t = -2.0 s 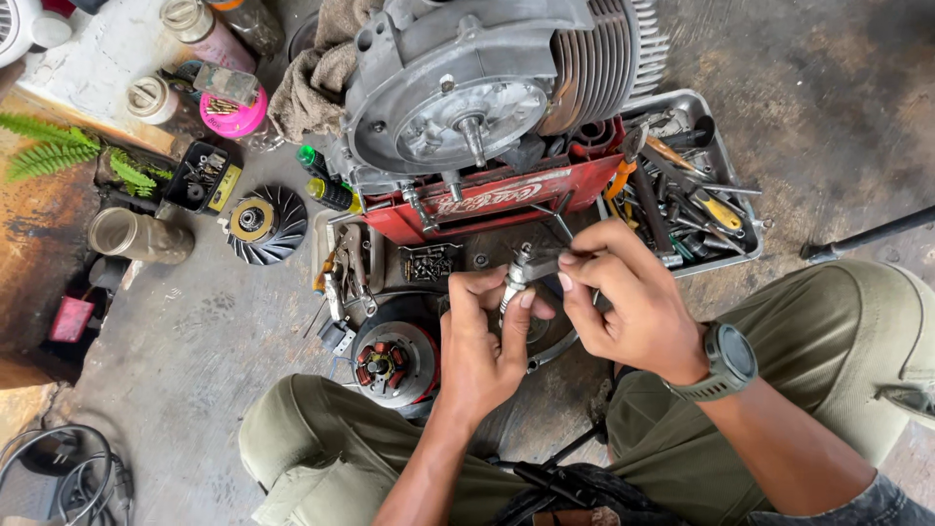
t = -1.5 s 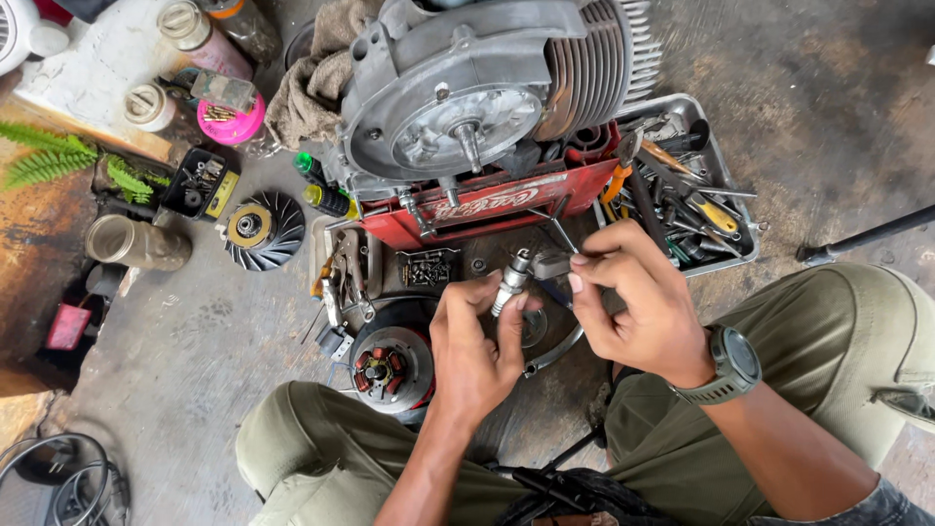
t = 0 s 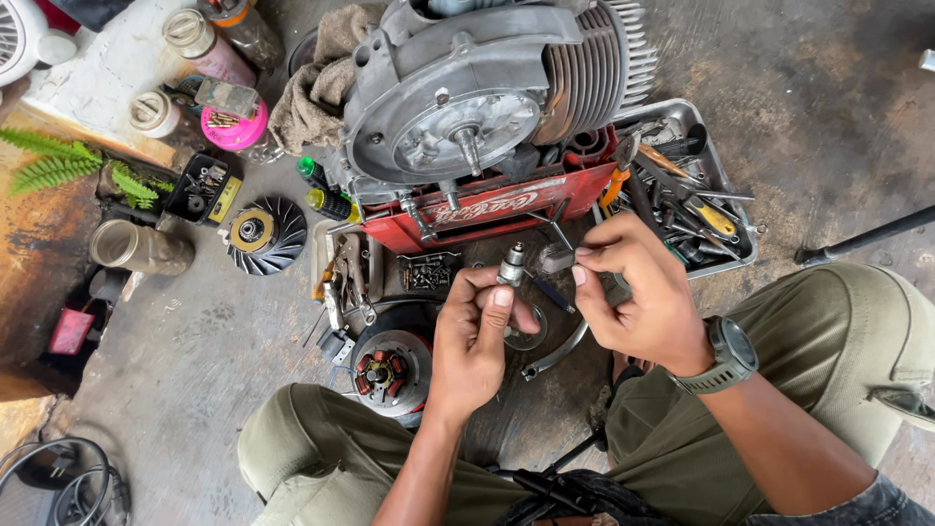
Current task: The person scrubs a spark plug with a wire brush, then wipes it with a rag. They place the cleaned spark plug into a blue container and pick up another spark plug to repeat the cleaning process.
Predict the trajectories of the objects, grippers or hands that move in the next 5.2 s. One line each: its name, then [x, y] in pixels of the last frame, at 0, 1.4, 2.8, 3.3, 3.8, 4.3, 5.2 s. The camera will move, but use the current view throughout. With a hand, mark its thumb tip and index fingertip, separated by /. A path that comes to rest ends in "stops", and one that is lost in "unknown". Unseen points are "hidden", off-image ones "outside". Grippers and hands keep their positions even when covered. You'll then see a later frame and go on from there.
small wire brush: [558, 260] [545, 264] [545, 266] [550, 256] [555, 250] [544, 265] [531, 292]
left hand: [501, 290]/[512, 280] [501, 290]/[525, 287] [502, 289]/[518, 270] [495, 288]/[516, 275] [509, 290]/[521, 268] [505, 286]/[500, 254] [499, 287]/[487, 261]
right hand: [581, 264]/[582, 262] [562, 266]/[569, 269] [565, 273]/[568, 272] [571, 262]/[574, 261] [577, 257]/[578, 253] [564, 281]/[566, 283] [552, 308]/[558, 319]

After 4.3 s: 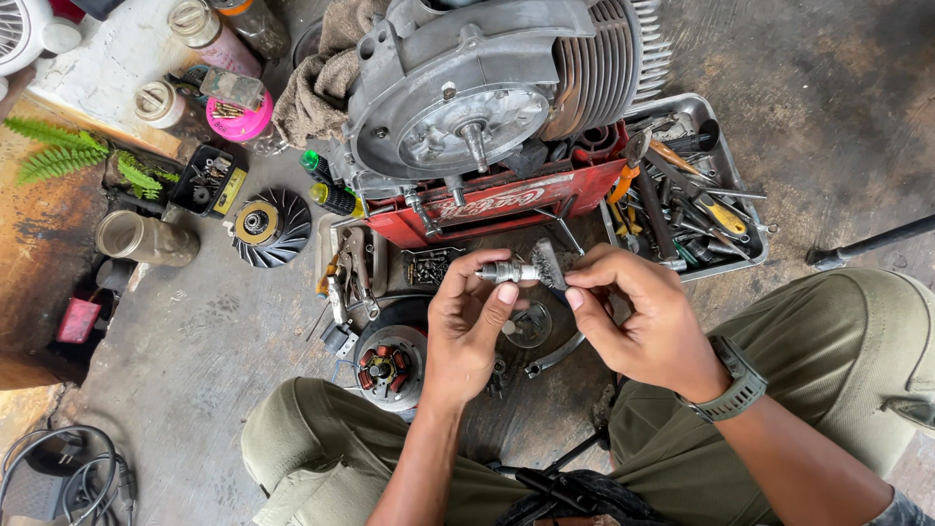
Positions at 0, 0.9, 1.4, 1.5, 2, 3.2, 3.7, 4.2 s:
spark plug: [511, 272] [508, 274] [511, 273] [513, 279] [501, 268] [505, 268] [494, 256] [505, 264]
small wire brush: [551, 269] [538, 296] [543, 290] [539, 276] [553, 271] [539, 266] [531, 276] [526, 265]
left hand: [511, 289]/[506, 256] [504, 289]/[492, 263] [509, 289]/[497, 264] [513, 294]/[499, 267] [503, 288]/[487, 265] [507, 285]/[491, 264] [487, 275]/[473, 258] [504, 277]/[491, 269]
right hand: [572, 286]/[574, 287] [558, 312]/[565, 324] [564, 305]/[571, 315] [559, 292]/[562, 300] [567, 292]/[574, 301] [556, 284]/[561, 295] [546, 292]/[560, 323] [541, 282]/[549, 303]

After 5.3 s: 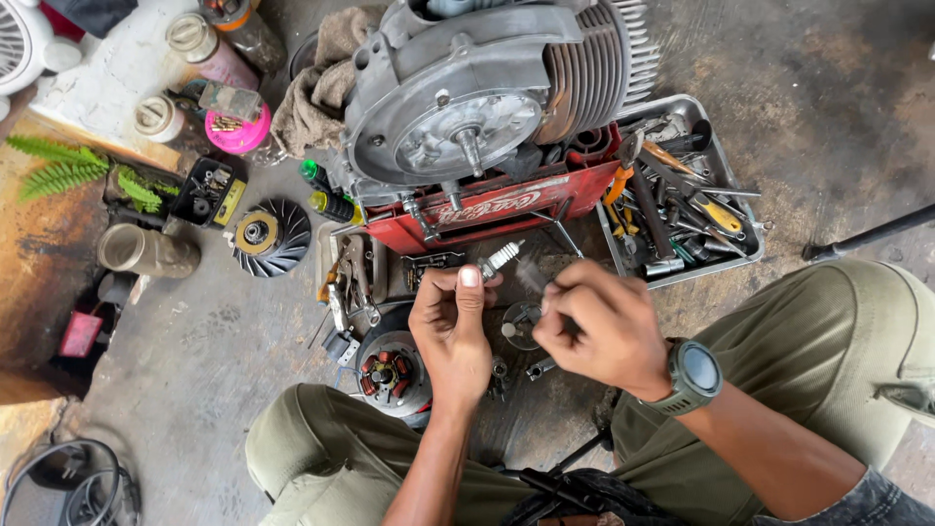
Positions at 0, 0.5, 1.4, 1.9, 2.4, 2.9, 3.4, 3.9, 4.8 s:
spark plug: [494, 262] [515, 261] [516, 264] [513, 270] [508, 272] [517, 277] [503, 271] [508, 273] [510, 281]
small wire brush: [535, 278] [532, 253] [537, 266] [552, 252] [547, 256] [532, 264] [551, 251] [536, 256] [549, 231]
left hand: [471, 271]/[487, 288] [512, 281]/[515, 264] [517, 290]/[517, 273] [521, 292]/[501, 279] [521, 294]/[494, 290] [530, 288]/[505, 283] [518, 281]/[490, 269] [526, 281]/[497, 274] [523, 280]/[497, 278]
right hand: [551, 298]/[558, 317] [550, 266]/[553, 281] [555, 267]/[554, 272] [576, 256]/[574, 262] [572, 257]/[570, 257] [553, 267]/[554, 269] [576, 257]/[574, 256] [557, 264]/[556, 262] [557, 267]/[565, 241]

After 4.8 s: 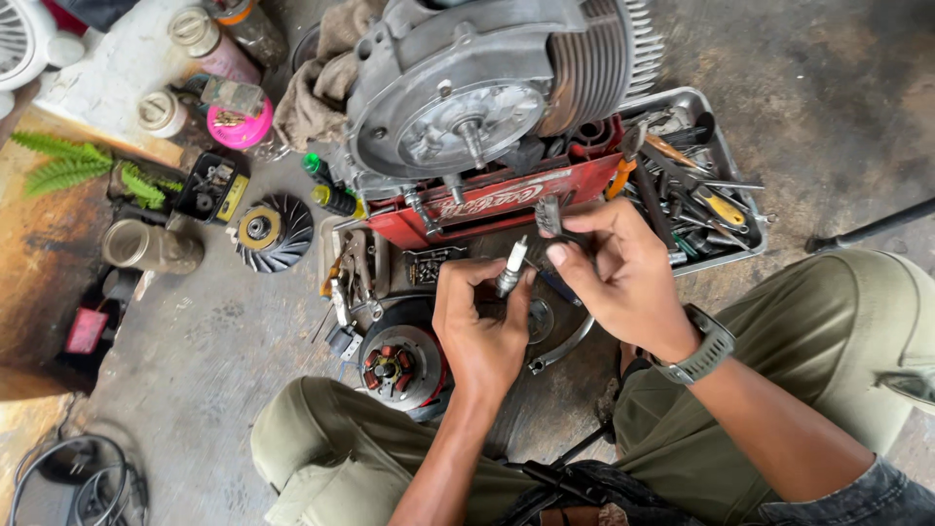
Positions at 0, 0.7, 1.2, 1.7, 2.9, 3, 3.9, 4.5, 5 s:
spark plug: [511, 269] [545, 267] [515, 263] stops
small wire brush: [551, 218] [570, 212] [536, 255] [543, 254] [545, 250] [536, 257] [549, 250] [555, 238] [546, 234]
left hand: [524, 268]/[499, 266] [552, 294]/[536, 265] [534, 279]/[508, 261] stops
right hand: [558, 254]/[567, 228] [576, 247]/[591, 224] [557, 257]/[559, 263] [565, 254]/[566, 255] [569, 246]/[569, 251] [558, 259]/[560, 265] [574, 252]/[573, 252] [578, 240]/[576, 240] [572, 242]/[572, 245]

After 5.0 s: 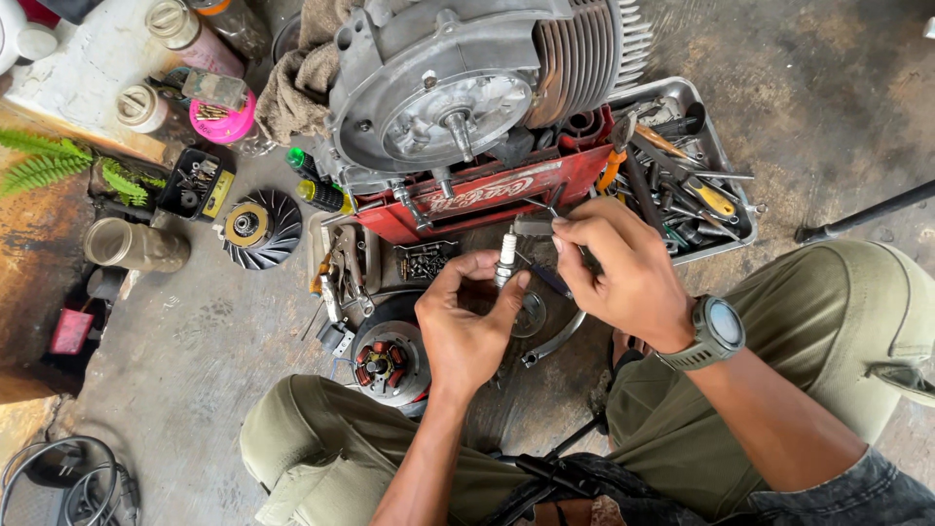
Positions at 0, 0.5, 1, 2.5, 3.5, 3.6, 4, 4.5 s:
small wire brush: [535, 226] [530, 244] [529, 243] [541, 232] [544, 234] [525, 249] [533, 241] [523, 250]
left hand: [524, 276]/[497, 257] [523, 276]/[502, 256] [507, 271]/[502, 251] [499, 271]/[500, 257] [487, 271]/[501, 258] [495, 275]/[505, 263] [484, 272]/[494, 261] [485, 266]/[492, 254]
right hand: [560, 234]/[561, 237] [547, 250]/[553, 253] [550, 249]/[553, 245] [561, 237]/[568, 231] [566, 241]/[571, 236] [547, 254]/[550, 253] [554, 240]/[559, 242] [545, 250]/[544, 244]

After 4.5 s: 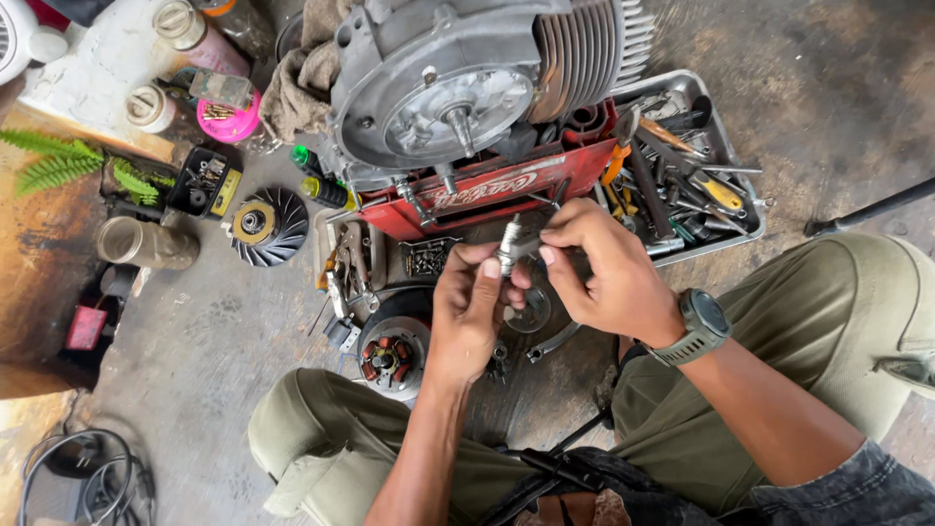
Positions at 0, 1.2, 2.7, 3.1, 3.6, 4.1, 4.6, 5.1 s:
spark plug: [507, 248] [319, 245] [266, 286] [278, 281] [295, 272] [263, 268] [240, 281] [293, 298]
small wire brush: [527, 247] [545, 203] [508, 227] [535, 248] hidden hidden hidden hidden
beige rag: [302, 75] [302, 75] [302, 75] [302, 75] [302, 75] [302, 75] [322, 38] [425, 158]
left hand: [489, 263]/[497, 251] [310, 267]/[313, 254] [259, 307]/[262, 299] [274, 299]/[274, 295] [292, 291]/[289, 290] [264, 288]/[258, 286] [237, 304]/[236, 294] [288, 320]/[286, 296]
right hand: [549, 247]/[548, 241] [546, 218]/[542, 199] [504, 236]/[509, 227] [535, 256]/[543, 249] [552, 250]/[558, 250] [392, 228]/[405, 241] [292, 107]/[306, 124] [363, 100]/[376, 25]

